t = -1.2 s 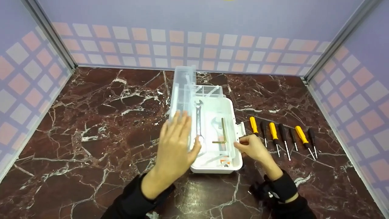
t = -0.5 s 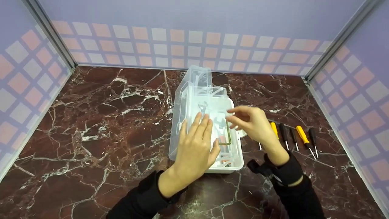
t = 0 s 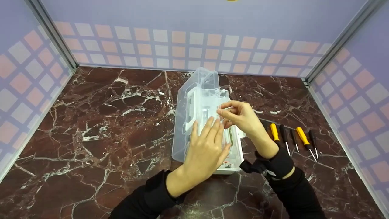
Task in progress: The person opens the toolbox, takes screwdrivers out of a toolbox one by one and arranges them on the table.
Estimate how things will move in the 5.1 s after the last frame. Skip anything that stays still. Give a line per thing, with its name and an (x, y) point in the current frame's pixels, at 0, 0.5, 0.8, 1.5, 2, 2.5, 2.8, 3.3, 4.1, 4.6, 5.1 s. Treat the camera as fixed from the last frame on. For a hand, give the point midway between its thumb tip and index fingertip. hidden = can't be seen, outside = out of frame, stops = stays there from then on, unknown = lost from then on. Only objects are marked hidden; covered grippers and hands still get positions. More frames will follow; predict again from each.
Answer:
white plastic toolbox with clear lid: (210, 128) (212, 127) (214, 127) (217, 130) stops
left hand: (225, 132) (193, 119) (187, 122) (203, 127) (206, 129) (206, 130) (206, 130) (205, 129) (206, 129) (206, 129) (213, 138)
right hand: (216, 108) (224, 111) (231, 115) (238, 130) (241, 137) (247, 119) (242, 122) (239, 124) (238, 124) (237, 126) (238, 110)

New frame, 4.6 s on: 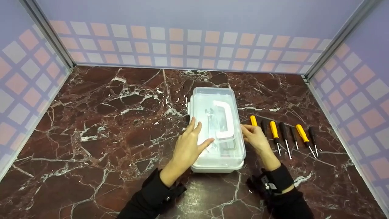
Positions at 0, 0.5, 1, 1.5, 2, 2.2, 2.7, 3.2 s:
white plastic toolbox with clear lid: (217, 129) (216, 130) (216, 129) (215, 128) (214, 127) (212, 126) (210, 125) hidden
left hand: (205, 128) (212, 137) (240, 151) (237, 151) (214, 151) (203, 145) (182, 135) unknown
right hand: (237, 124) (237, 108) (217, 88) (220, 91) (237, 99) (241, 105) (243, 128) unknown

